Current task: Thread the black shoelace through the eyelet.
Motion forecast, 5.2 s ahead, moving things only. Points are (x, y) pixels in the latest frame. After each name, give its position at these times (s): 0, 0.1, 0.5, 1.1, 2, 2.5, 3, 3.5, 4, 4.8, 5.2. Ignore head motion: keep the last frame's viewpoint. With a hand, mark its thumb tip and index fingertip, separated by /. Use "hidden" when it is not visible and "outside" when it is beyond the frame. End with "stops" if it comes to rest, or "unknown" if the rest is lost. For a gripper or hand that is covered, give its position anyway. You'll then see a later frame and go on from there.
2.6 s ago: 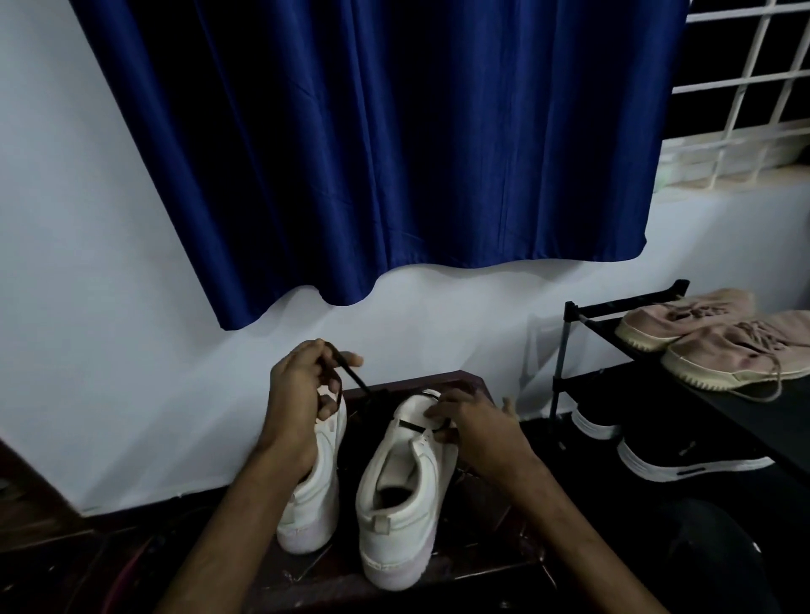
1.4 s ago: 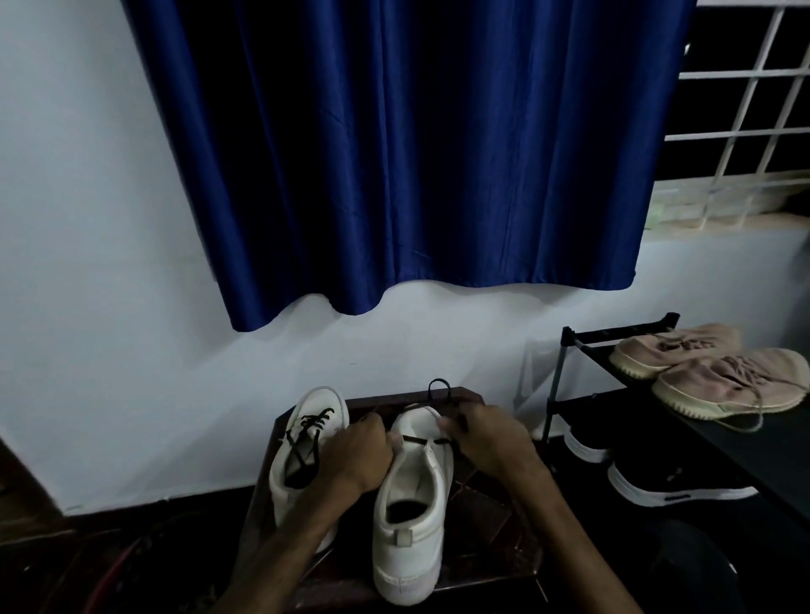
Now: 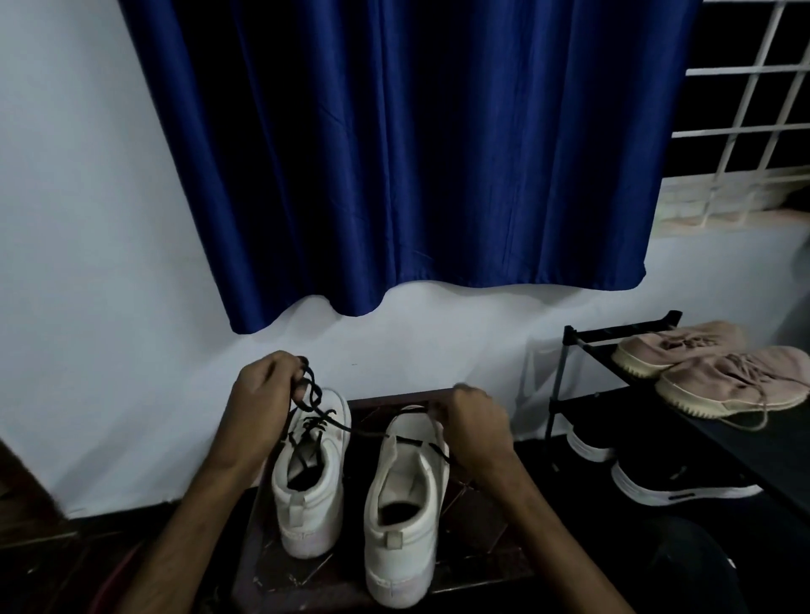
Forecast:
black shoelace: (373, 434) (375, 435) (373, 437) (385, 441) (404, 444) (410, 451) (408, 439) (403, 443) (417, 355) outside outside
left hand: (296, 357)/(299, 382) (298, 363)/(299, 393) (288, 362)/(288, 393) (282, 340)/(283, 368) (347, 333)/(352, 356) (357, 334)/(364, 330) (377, 428)/(372, 435) (328, 368)/(344, 358) outside outside outside
right hand: (438, 409)/(436, 404) (410, 407)/(404, 395) (405, 388)/(402, 392) (454, 353)/(446, 358) (490, 332)/(491, 342) (471, 281)/(445, 277) (439, 428)/(406, 420) (441, 420)/(414, 413) (418, 103)/(389, 91) outside outside

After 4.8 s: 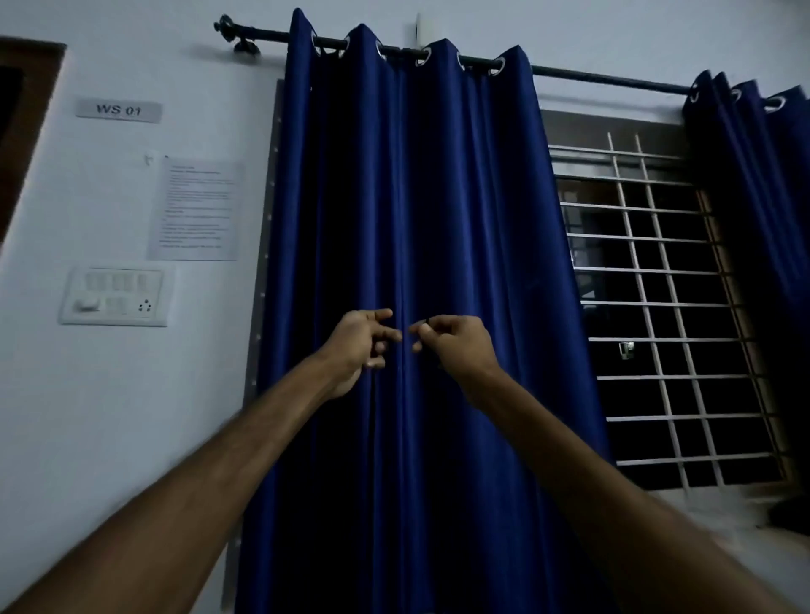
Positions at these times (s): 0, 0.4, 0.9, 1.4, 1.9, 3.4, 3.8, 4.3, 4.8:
black shoelace: (376, 424) (382, 353) (414, 427) (417, 427) outside outside outside outside outside
left hand: (376, 327)/(392, 315) (397, 316)/(391, 320) (394, 308)/(399, 308) (394, 304)/(391, 306) (381, 304)/(383, 310) outside outside outside outside
right hand: (425, 323)/(410, 329) (420, 322)/(421, 323) (412, 314)/(409, 311) (413, 313)/(413, 309) (429, 310)/(423, 310) outside outside outside outside

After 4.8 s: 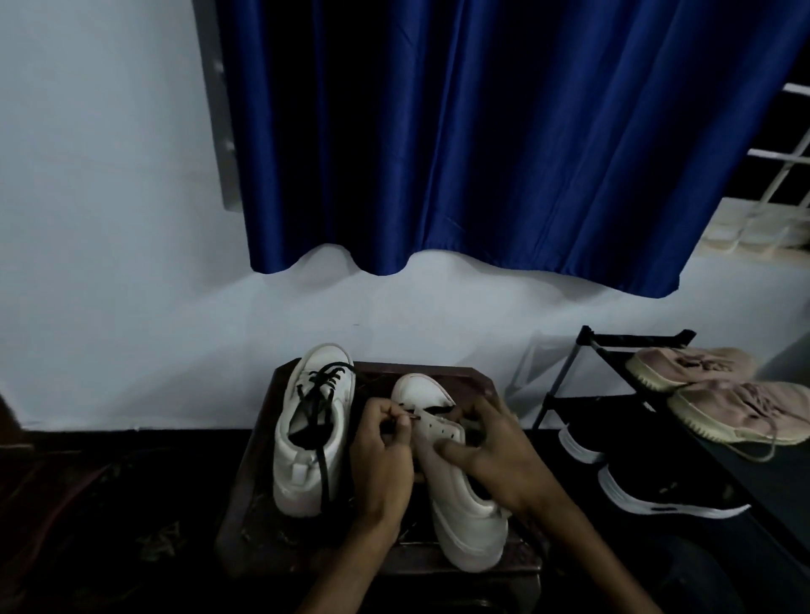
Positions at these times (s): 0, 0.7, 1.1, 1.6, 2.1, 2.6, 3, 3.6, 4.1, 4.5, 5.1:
black shoelace: (415, 415) (421, 412) (405, 417) (417, 420) (431, 425) (437, 411) (435, 423) (432, 344) (430, 340) (381, 320) (415, 291)
left hand: (399, 418)/(406, 416) (415, 417)/(410, 422) (376, 382)/(393, 402) unknown
right hand: (437, 448)/(447, 422) (444, 440)/(449, 431) (443, 440)/(450, 432) (448, 438)/(453, 423) (443, 439)/(456, 421) (440, 433)/(455, 420) (444, 423)/(456, 389) (423, 259)/(420, 289) (420, 239)/(412, 277) (379, 339)/(388, 377) (431, 299)/(411, 315)

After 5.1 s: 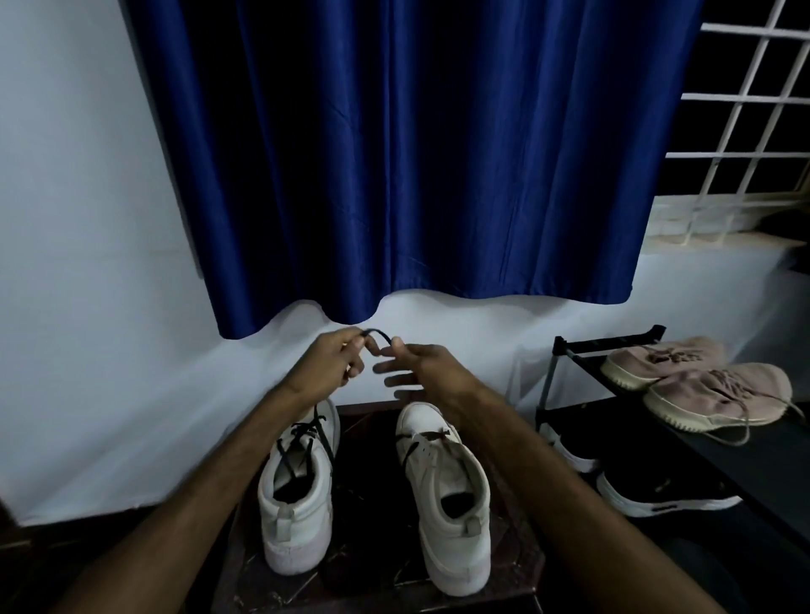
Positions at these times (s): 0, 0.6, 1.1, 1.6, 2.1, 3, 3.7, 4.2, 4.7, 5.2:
black shoelace: (378, 333) (376, 370) (432, 432) (444, 432) (446, 435) (449, 435) (454, 448) (460, 459) (452, 447) (450, 452)
white sneaker: (445, 498) (445, 498) (448, 500) (456, 501) (455, 503) (416, 495) stops
left hand: (359, 333)/(375, 352) (360, 335)/(380, 336) (437, 413)/(424, 414) (440, 431)/(434, 418) (447, 432)/(435, 423) (448, 436)/(436, 422) (434, 453)/(426, 421) (437, 452)/(432, 426) (446, 451)/(442, 409) (445, 452)/(434, 412)
right hand: (392, 339)/(379, 356) (381, 371)/(378, 374) (442, 436)/(453, 451) (469, 426)/(484, 452) (470, 426)/(483, 452) (456, 454)/(453, 451) (467, 458)/(465, 465) (480, 493)/(500, 518) (462, 470)/(472, 482) (462, 484)/(474, 502)

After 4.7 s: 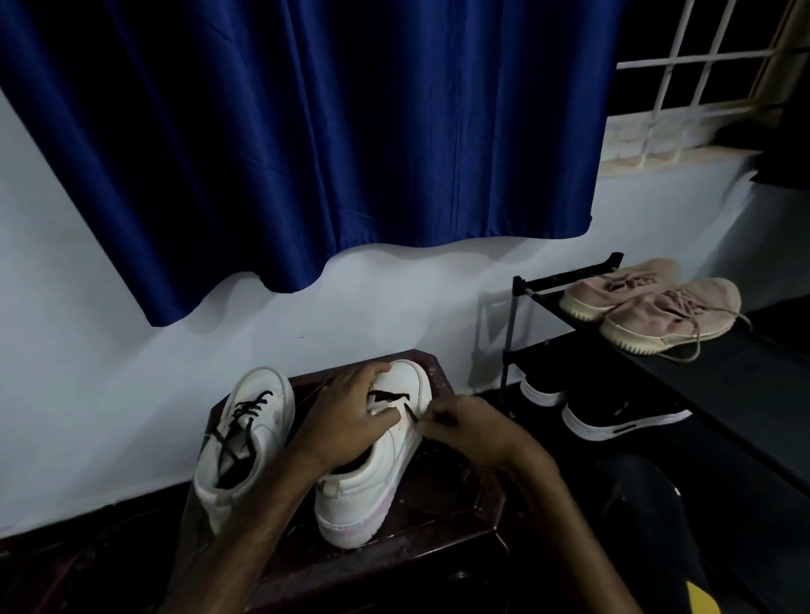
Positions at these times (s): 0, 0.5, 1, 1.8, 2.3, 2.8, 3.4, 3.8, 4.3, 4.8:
black shoelace: (405, 404) (404, 409) (401, 408) (400, 406) (391, 398) (391, 399) (375, 395) stops
left hand: (394, 410)/(392, 367) (395, 411)/(384, 371) (395, 412)/(381, 374) (393, 415)/(382, 376) (398, 414)/(380, 378) (397, 414)/(378, 378) (349, 373)/(352, 394) (356, 395)/(357, 388) (360, 382)/(356, 383) (352, 402)/(349, 417)
right hand: (417, 425)/(427, 436) (418, 439)/(431, 455) (414, 439)/(423, 448) (408, 411)/(431, 416) (400, 405)/(422, 411) (398, 418)/(423, 419) (387, 400)/(405, 407) (403, 404)/(414, 410) (393, 397)/(403, 393) (388, 389)/(398, 415)

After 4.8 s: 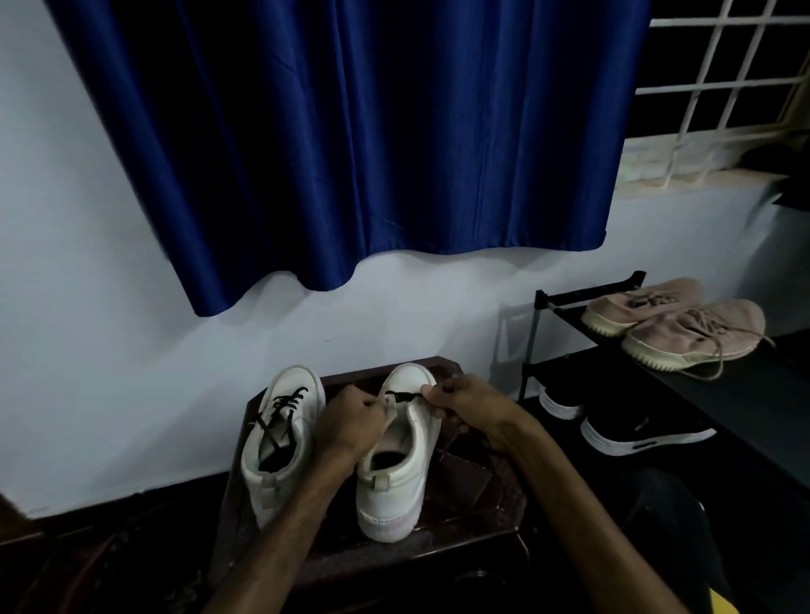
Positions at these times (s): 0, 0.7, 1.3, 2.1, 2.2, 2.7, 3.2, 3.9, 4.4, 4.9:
black shoelace: (404, 396) (403, 396) (423, 297) (439, 340) (430, 347) (431, 376) (397, 395) stops
white sneaker: (396, 453) (422, 449) stops
left hand: (382, 400)/(379, 414) (341, 277)/(343, 281) (381, 233)/(396, 265) (391, 283)/(395, 288) (401, 289)/(405, 296) (427, 365)/(396, 379) (386, 398)/(395, 418) (377, 404)/(387, 416) (383, 419)/(396, 403) (359, 420)/(371, 418)
right hand: (417, 388)/(427, 414) (419, 170)/(401, 142) (435, 162)/(425, 106) (438, 275)/(441, 278) (421, 266)/(415, 280) (428, 349)/(425, 352) (404, 394)/(406, 398) (400, 406)/(400, 408) (395, 399)/(397, 402) (400, 421)/(403, 410)

